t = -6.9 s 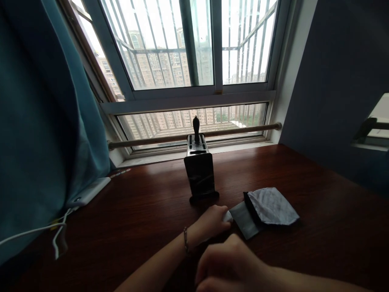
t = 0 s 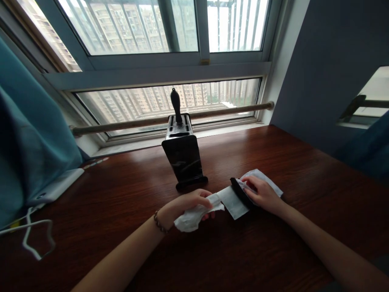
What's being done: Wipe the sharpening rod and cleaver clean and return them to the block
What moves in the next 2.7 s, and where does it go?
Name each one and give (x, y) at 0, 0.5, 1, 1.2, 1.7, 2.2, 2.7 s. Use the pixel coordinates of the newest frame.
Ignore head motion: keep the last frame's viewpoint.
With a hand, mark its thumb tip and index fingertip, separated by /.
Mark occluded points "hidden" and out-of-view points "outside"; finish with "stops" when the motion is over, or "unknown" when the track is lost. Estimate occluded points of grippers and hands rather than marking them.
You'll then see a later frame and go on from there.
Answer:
white and black cloth: (258, 187) (259, 187) (259, 186) (259, 186) (259, 187) (259, 185) (274, 185)
left hand: (214, 210)/(220, 208) (216, 216)/(224, 205) (215, 216)/(224, 207) (216, 217)/(226, 203) (221, 204)/(223, 207) (220, 210)/(223, 204) (220, 210)/(222, 206)
right hand: (245, 189)/(242, 184) (246, 189)/(241, 184) (247, 188)/(243, 183) (247, 188)/(243, 183) (245, 189)/(240, 181) (242, 191)/(238, 184) (256, 175)/(257, 172)

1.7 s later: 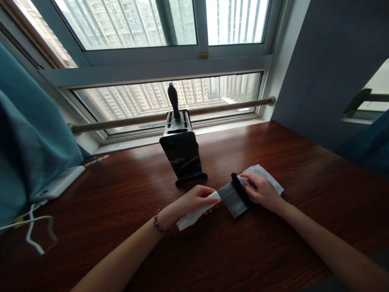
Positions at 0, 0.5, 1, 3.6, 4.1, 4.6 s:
white and black cloth: (258, 183) (258, 182) (274, 181) (264, 185) (264, 185) (270, 182)
left hand: (220, 201)/(222, 204) (219, 207)/(222, 201) (219, 206)/(221, 203) (216, 211)/(220, 205) stops
right hand: (244, 185)/(239, 178) (241, 187)/(237, 181) (256, 172)/(256, 168) unknown

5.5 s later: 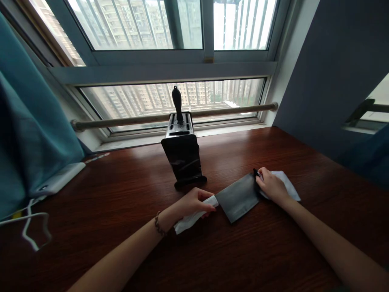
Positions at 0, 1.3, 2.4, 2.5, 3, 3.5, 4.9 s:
white and black cloth: (277, 185) (254, 189) (256, 180) (266, 178) (260, 202) (278, 193) (278, 196)
right hand: (258, 177)/(259, 177) (238, 199)/(237, 197) (242, 184)/(238, 183) (250, 179)/(247, 178) (246, 198)/(242, 193) (262, 184)/(262, 184) (259, 185)/(259, 184)

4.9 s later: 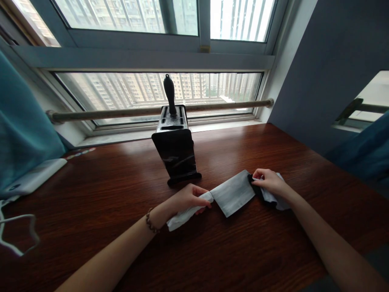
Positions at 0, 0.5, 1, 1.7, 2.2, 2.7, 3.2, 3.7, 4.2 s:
cleaver with white-wrapped handle: (225, 197) (225, 196) (225, 197) (225, 197) (225, 198) (222, 199) (223, 197) (221, 200) (220, 189)
white and black cloth: (272, 191) (272, 191) (271, 191) (267, 190) (274, 188) (244, 194) (254, 187) (244, 191) (259, 173)
left hand: (212, 206)/(213, 206) (211, 206)/(213, 207) (212, 207)/(212, 207) (211, 207)/(212, 208) (211, 207)/(211, 208) (211, 206)/(213, 205) (211, 207)/(213, 207) (211, 207)/(213, 206) (208, 204)/(212, 196)
right hand: (253, 181)/(254, 180) (257, 178)/(258, 178) (253, 178)/(254, 178) (250, 184)/(250, 182) (259, 175)/(259, 174) (225, 183)/(227, 182) (240, 173)/(241, 174) (224, 188)/(225, 188) (256, 156)/(258, 155)

